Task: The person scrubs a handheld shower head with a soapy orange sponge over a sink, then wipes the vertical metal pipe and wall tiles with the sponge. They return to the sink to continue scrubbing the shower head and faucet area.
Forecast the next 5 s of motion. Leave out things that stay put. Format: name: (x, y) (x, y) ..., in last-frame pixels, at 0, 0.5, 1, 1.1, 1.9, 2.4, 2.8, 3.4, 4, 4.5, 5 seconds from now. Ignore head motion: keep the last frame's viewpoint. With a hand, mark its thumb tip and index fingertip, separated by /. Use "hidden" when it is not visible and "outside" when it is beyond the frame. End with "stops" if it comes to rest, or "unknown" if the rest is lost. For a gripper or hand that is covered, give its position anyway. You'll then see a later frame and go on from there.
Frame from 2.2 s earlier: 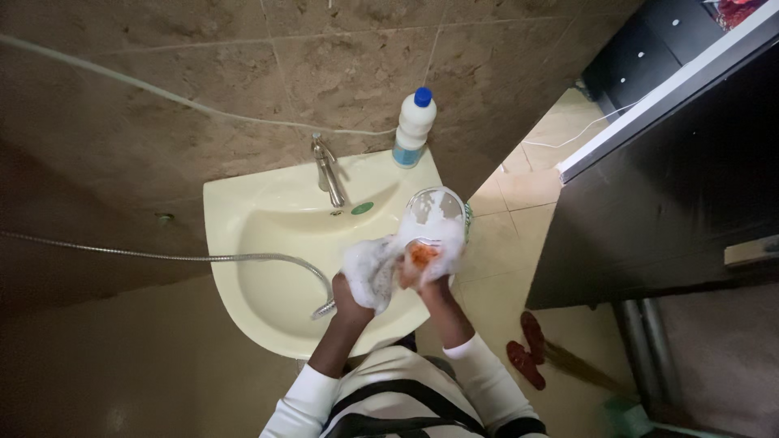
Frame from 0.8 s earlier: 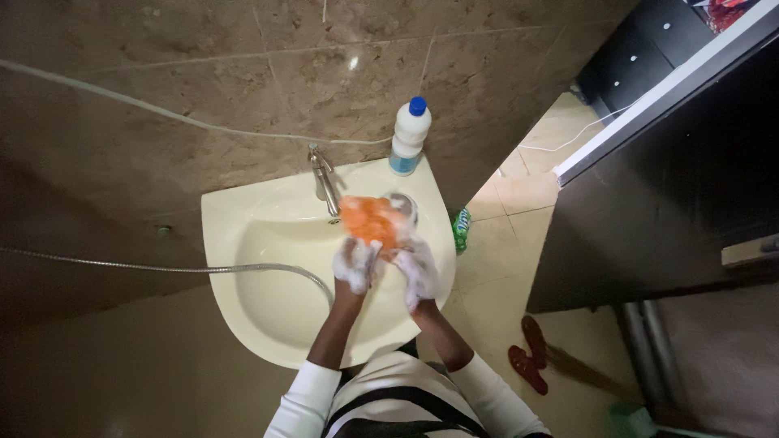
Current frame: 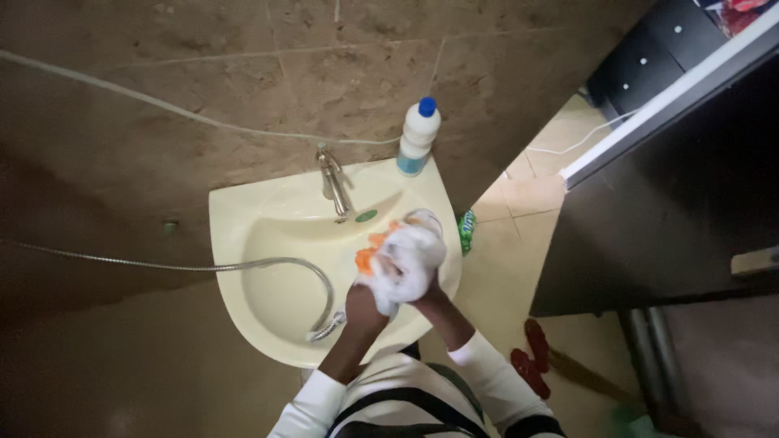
chrome handheld shower head: (417, 227) (383, 228) (388, 242) (389, 246) (372, 241) (391, 239) (373, 263) (366, 251) (380, 260) (401, 259) (392, 235)
soapy orange sponge: (375, 252) (415, 225) (450, 221) (450, 211) (393, 223) (445, 201) (385, 236) (386, 231) (406, 207) (408, 240) (405, 270)
left hand: (401, 284)/(388, 265) (390, 258)/(369, 237) (381, 268)/(371, 253) (387, 268)/(373, 255) (371, 264)/(372, 246) (377, 278)/(376, 252) (380, 272)/(367, 257) (371, 264)/(363, 252) (369, 285)/(375, 255) (365, 286)/(378, 256) (377, 275)/(367, 245)
right hand: (374, 262)/(392, 231) (434, 230)/(404, 218) (454, 217)/(456, 200) (456, 208)/(452, 189) (389, 228)/(406, 211) (455, 201)/(448, 187) (378, 248)/(388, 232) (378, 236)/(393, 219) (389, 238)/(400, 221) (397, 237)/(397, 223) (372, 250)/(380, 235)

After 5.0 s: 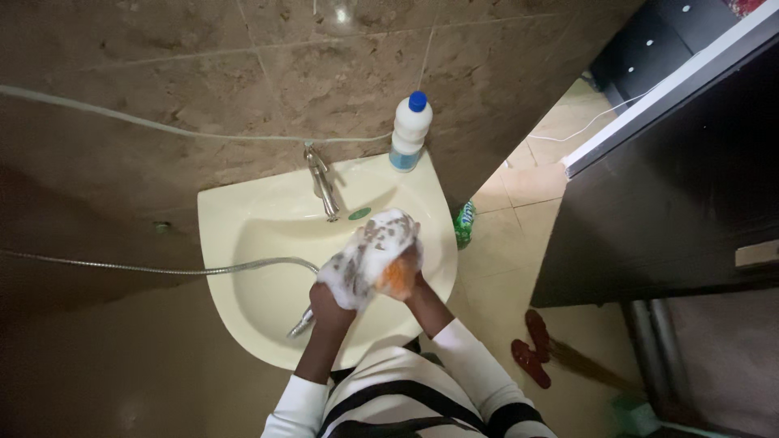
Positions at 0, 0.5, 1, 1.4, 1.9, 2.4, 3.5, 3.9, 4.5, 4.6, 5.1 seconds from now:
chrome handheld shower head: (382, 240) (411, 215) (435, 218) (438, 240) (467, 227) (425, 219) (424, 223) (392, 180) (332, 215) (332, 225) (310, 239)
soapy orange sponge: (397, 275) (407, 262) (408, 268) (400, 276) (423, 244) (394, 260) (404, 260) (389, 253) (376, 275) stops
left hand: (368, 281)/(357, 250) (381, 285)/(366, 253) (383, 296)/(368, 263) (359, 307)/(358, 275) (338, 310)/(336, 287) (363, 285)/(357, 266) (340, 292)/(372, 286) (359, 251)/(370, 250) (355, 244)/(356, 243) (357, 245)/(360, 242) (327, 246)/(325, 235)
right hand: (362, 255)/(371, 239) (381, 235)/(390, 222) (380, 265)/(389, 248) (401, 256)/(401, 241) (426, 236)/(417, 231) (380, 252)/(383, 239) (389, 242)/(389, 238) (377, 254)/(385, 241) (358, 288)/(367, 264) (357, 283)/(366, 262) (363, 288)/(368, 264)

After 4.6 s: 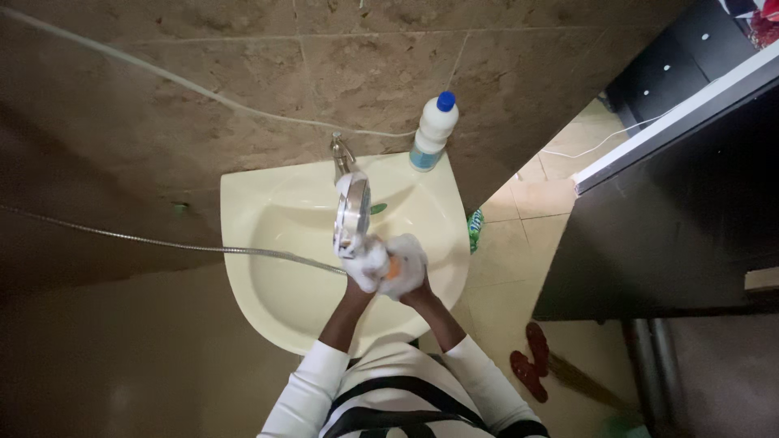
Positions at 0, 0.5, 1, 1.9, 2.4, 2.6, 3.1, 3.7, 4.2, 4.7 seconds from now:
chrome handheld shower head: (352, 217) (332, 228) (347, 212) (400, 217) (394, 223) (391, 220) (396, 230) (406, 226) (392, 213) (419, 206)
soapy orange sponge: (393, 266) (388, 270) (386, 264) (405, 252) (431, 222) (418, 227) (432, 212) (434, 215) (390, 258) (413, 248)
left hand: (375, 238)/(377, 235) (348, 236)/(346, 225) (339, 219)/(352, 216) (387, 260)/(386, 245) (368, 260)/(377, 236) (372, 261)/(373, 235) (379, 268)/(381, 244) (384, 270)/(391, 249) (380, 258)/(372, 235) (382, 263)/(384, 239)
right hand: (373, 274)/(384, 255) (378, 281)/(385, 257) (371, 277)/(383, 249) (395, 242)/(407, 225) (427, 220)/(433, 201) (425, 219)/(433, 199) (424, 213)/(440, 193) (433, 215)/(451, 199) (395, 247)/(387, 235) (418, 241)/(414, 234)

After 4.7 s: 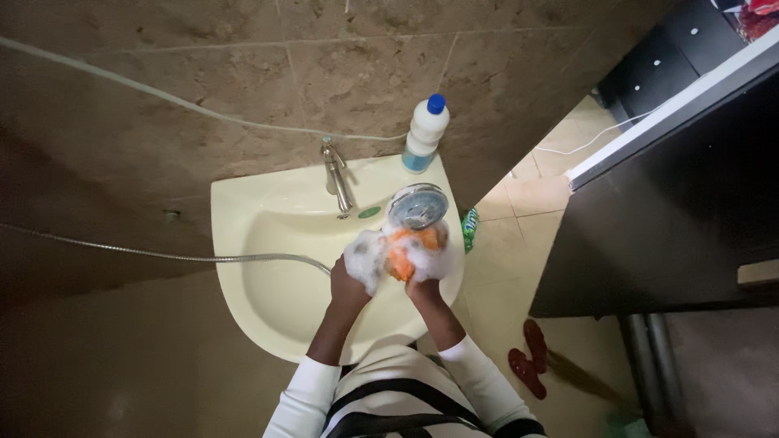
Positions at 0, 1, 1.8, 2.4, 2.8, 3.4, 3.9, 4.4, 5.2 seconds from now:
chrome handheld shower head: (413, 211) (414, 223) (392, 223) (398, 233) (386, 240) (398, 216) (410, 215) (426, 188) (434, 211)
soapy orange sponge: (408, 252) (457, 222) (382, 256) (386, 258) (416, 239) (405, 260) (405, 263) (382, 267) (381, 277)
left hand: (377, 268)/(377, 244) (379, 266)/(387, 245) (358, 279)/(357, 260) (369, 277)/(373, 265) (357, 283)/(363, 266) (374, 268)/(376, 246) (372, 262)/(375, 274) (371, 261)/(370, 261) (362, 278)/(353, 262)
right hand: (412, 245)/(409, 238) (454, 219)/(470, 209) (385, 258)/(381, 254) (378, 265)/(388, 248) (421, 220)/(422, 207) (420, 228)/(383, 230) (389, 227)/(387, 229) (368, 262)/(372, 246) (373, 264)/(371, 265)

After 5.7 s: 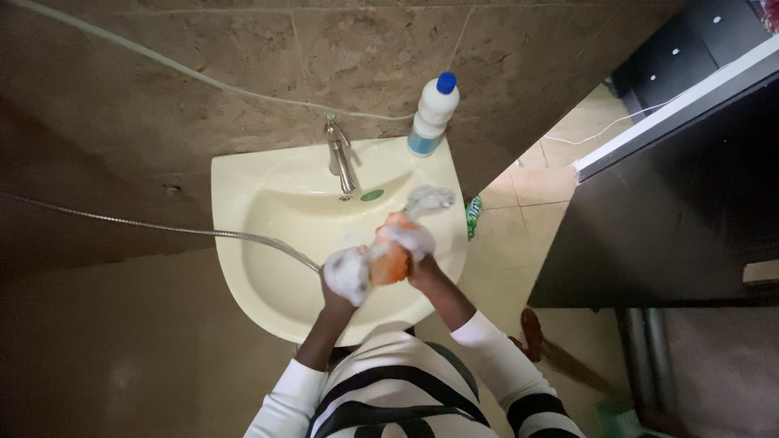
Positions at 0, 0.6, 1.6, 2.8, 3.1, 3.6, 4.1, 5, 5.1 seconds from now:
chrome handheld shower head: (424, 203) (388, 214) hidden (359, 237) (372, 217) (363, 228) stops
soapy orange sponge: (391, 252) (388, 272) (384, 252) (391, 275) (409, 241) (386, 253) (405, 237) (364, 262) (367, 262)
flexible metal shower hose: (219, 234) (223, 234) (234, 241) (242, 249) (239, 247) (245, 258) (261, 268) (256, 245) (262, 254)
left hand: (353, 262)/(360, 253) (370, 256)/(367, 259) (372, 242)/(368, 226) (322, 224)/(339, 222) (363, 241)/(365, 239) (350, 249)/(356, 248) (330, 258)/(341, 256) (309, 256)/(300, 252) (303, 261)/(293, 257)
right hand: (396, 229)/(393, 227) (377, 253)/(377, 247) (385, 266)/(386, 242) (379, 278)/(379, 275) (404, 223)/(407, 221) (371, 249)/(373, 244) (400, 215)/(402, 211) (351, 243)/(353, 235) (358, 243)/(358, 234)

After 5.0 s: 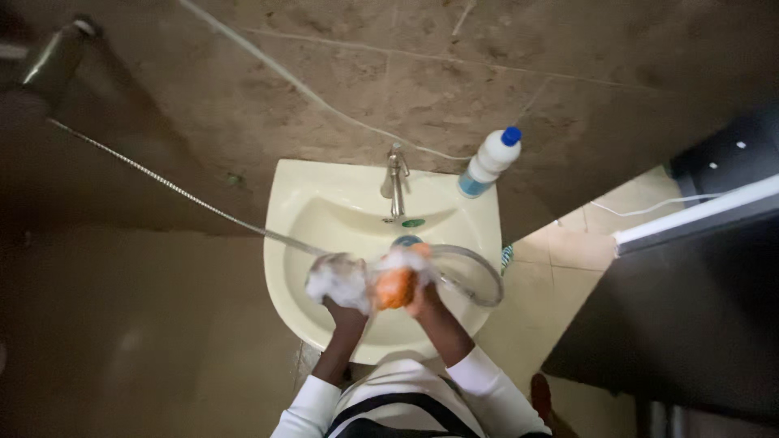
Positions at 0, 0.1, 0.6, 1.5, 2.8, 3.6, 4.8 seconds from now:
soapy orange sponge: (397, 283) (399, 283) (379, 258) (281, 232) (13, 36) outside hidden
flexible metal shower hose: (298, 245) (301, 253) (298, 248) (278, 226) (172, 202) (172, 202) hidden
left hand: (347, 265)/(339, 260) (338, 269)/(330, 263) (351, 282)/(348, 277) (285, 259)/(294, 245) (94, 142)/(66, 134) outside outside
right hand: (389, 263)/(391, 255) (396, 263)/(396, 255) (382, 261)/(375, 244) (273, 251)/(276, 236) (20, 56)/(15, 26) outside unknown

